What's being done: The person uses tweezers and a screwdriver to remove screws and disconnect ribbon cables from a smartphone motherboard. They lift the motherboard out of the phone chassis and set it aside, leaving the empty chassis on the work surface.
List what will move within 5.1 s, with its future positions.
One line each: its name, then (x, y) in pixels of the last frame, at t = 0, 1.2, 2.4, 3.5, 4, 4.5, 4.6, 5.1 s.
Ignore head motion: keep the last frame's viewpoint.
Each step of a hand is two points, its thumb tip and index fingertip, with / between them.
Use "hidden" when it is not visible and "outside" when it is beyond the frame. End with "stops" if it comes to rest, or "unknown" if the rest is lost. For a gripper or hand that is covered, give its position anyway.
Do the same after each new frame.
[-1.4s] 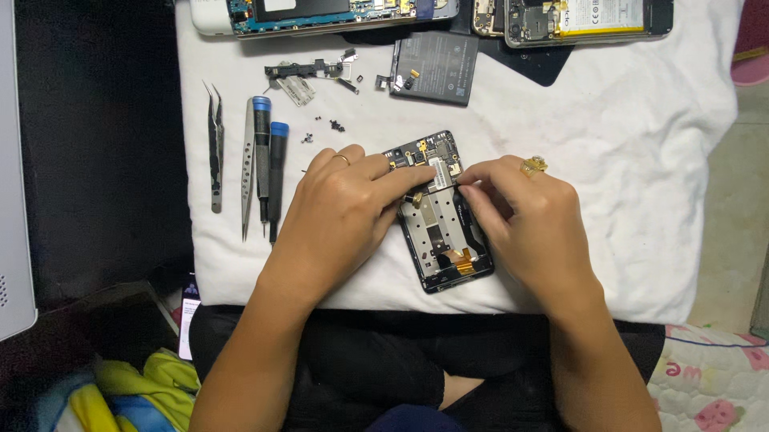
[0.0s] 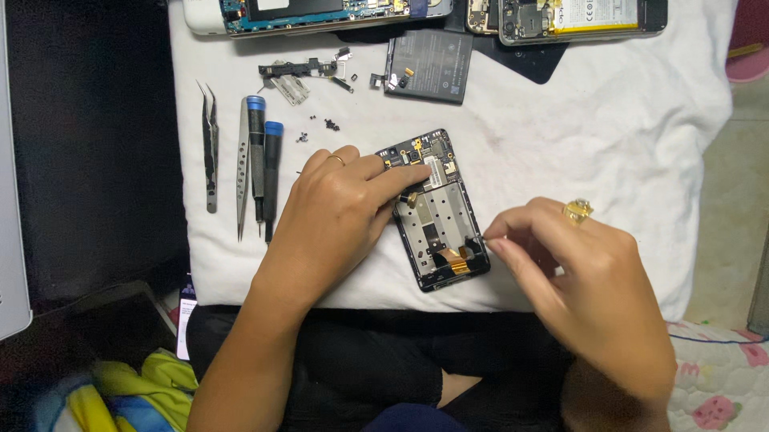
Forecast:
black phone chassis with metal midframe: (435, 214) (435, 200) (452, 203) (456, 201) stops
smartphone motherboard: (424, 158) (411, 169) (415, 195) (417, 194) (430, 188) (477, 103) (476, 87) (447, 69)
bronze precision screwdriver: (404, 199) (369, 153) (378, 166) (374, 183) (371, 182) (329, 159) stops
left hand: (395, 198)/(425, 172) (358, 166)/(384, 137) (385, 177)/(392, 162) (390, 233)/(397, 167) (398, 234)/(401, 135) (376, 174)/(355, 119) stops
right hand: (497, 242)/(501, 242) (441, 257)/(459, 163) (428, 238)/(445, 158) (427, 241)/(441, 155) (432, 222)/(459, 141) (474, 153)/(509, 69) (478, 135)/(503, 56) (459, 117)/(474, 29)

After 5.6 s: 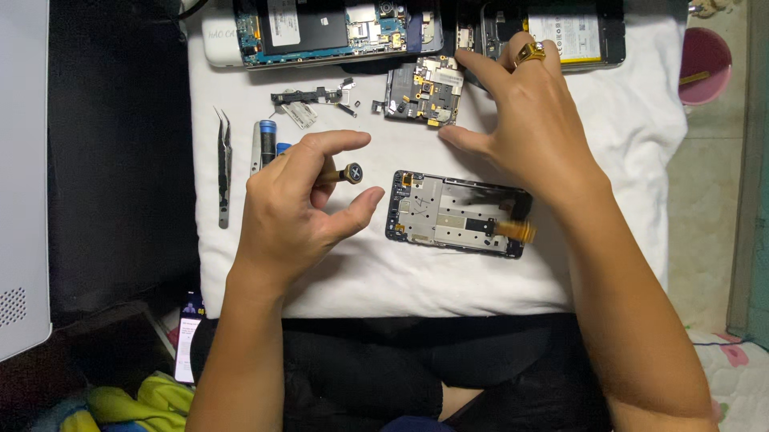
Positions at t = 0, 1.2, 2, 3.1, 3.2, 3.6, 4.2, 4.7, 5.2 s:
black phone chassis with metal midframe: (459, 214) (454, 210) (481, 202) (469, 205) (468, 204) (465, 209) (459, 213) stops
bronze precision screwdriver: (338, 175) (324, 158) (305, 149) (313, 148) (321, 149) (362, 151) (383, 158) (392, 160) hidden
left hand: (377, 189)/(361, 144) (349, 156)/(348, 145) (335, 144)/(321, 114) (346, 149)/(320, 101) (356, 150)/(327, 100) (395, 165)/(347, 95) (405, 165)/(388, 114) (411, 174)/(401, 118) (407, 181)/(443, 145)
right hand: (444, 134)/(459, 51) (472, 250)/(482, 163) (453, 244)/(530, 165) (477, 251)/(494, 206) (471, 252)/(490, 204) (457, 251)/(476, 164) (439, 256)/(451, 178) stops

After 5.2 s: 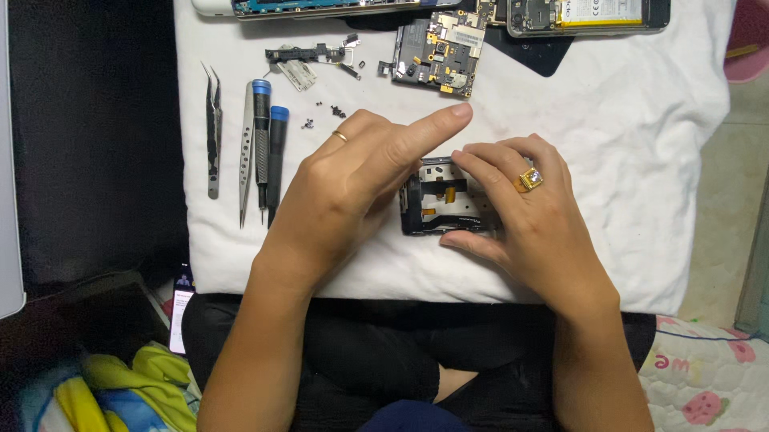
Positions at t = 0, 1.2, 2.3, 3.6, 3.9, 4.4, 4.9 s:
bronze precision screwdriver: hidden hidden (404, 144) (258, 78) (241, 85) (404, 139) (417, 149)
left hand: (411, 156)/(454, 114) (416, 151)/(447, 103) (409, 155)/(430, 92) (281, 89)/(264, 84) (272, 89)/(251, 82) (415, 169)/(410, 101) (420, 172)/(425, 117)

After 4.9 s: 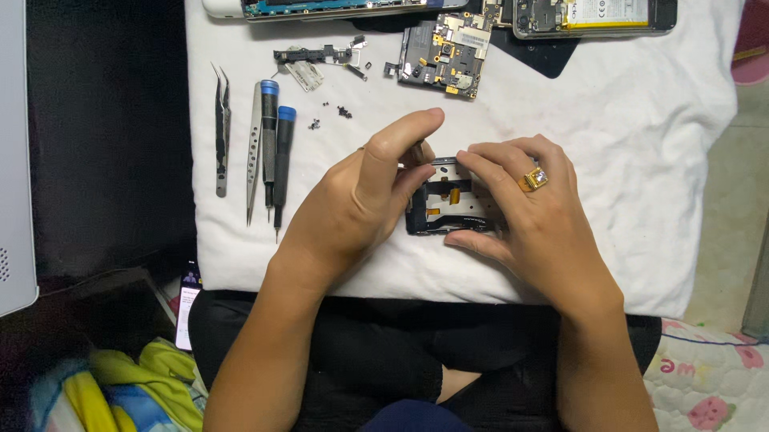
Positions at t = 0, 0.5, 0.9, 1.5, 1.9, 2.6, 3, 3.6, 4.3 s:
bronze precision screwdriver: (423, 149) (424, 151) hidden hidden hidden hidden hidden (420, 151) (273, 84)
left hand: (425, 173)/(431, 118) (422, 169)/(431, 120) (421, 173)/(450, 131) (429, 162)/(456, 131) (420, 161)/(452, 130) (418, 164)/(447, 126) (421, 162)/(449, 120) (422, 154)/(436, 108) (293, 98)/(268, 75)

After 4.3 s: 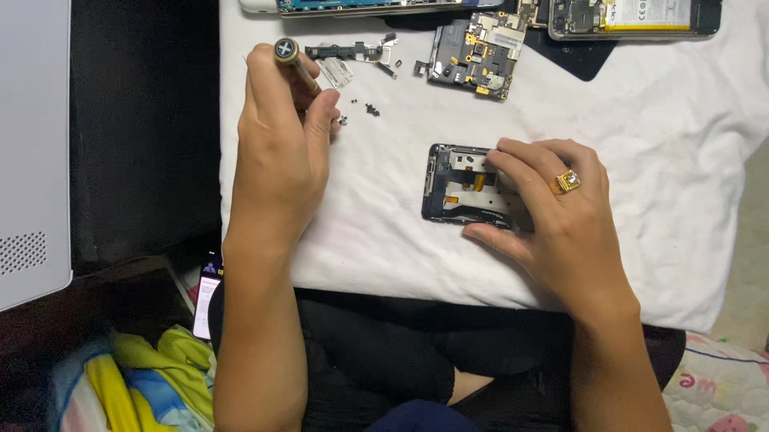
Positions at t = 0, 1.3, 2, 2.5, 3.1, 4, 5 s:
bronze precision screwdriver: (306, 79) (446, 153) hidden hidden hidden hidden (404, 143)
left hand: (325, 93)/(301, 70) (448, 183)/(450, 121) (447, 189)/(473, 150) (454, 189)/(484, 160) (454, 184)/(477, 150) (456, 181)/(477, 147) (418, 168)/(408, 105)

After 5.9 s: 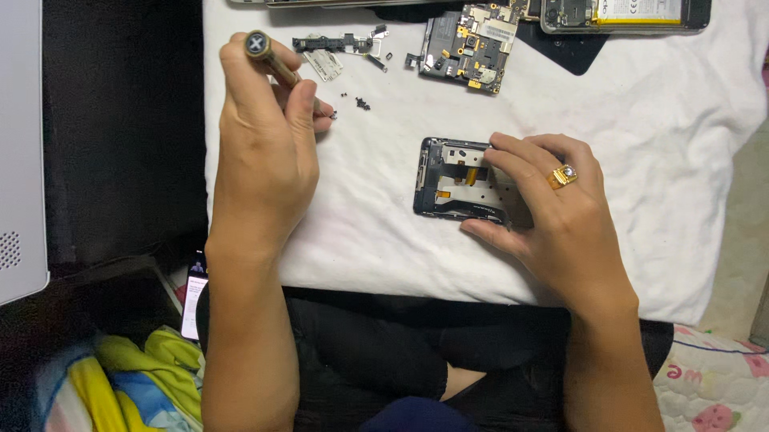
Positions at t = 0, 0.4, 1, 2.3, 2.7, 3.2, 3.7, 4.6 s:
bronze precision screwdriver: (285, 73) (270, 75) (433, 159) hidden hidden hidden hidden hidden
left hand: (301, 82)/(284, 56) (284, 77)/(269, 67) (432, 194)/(430, 116) (436, 197)/(447, 171) (432, 187)/(458, 183) (434, 195)/(456, 179) (451, 185)/(436, 188) (432, 193)/(455, 176)

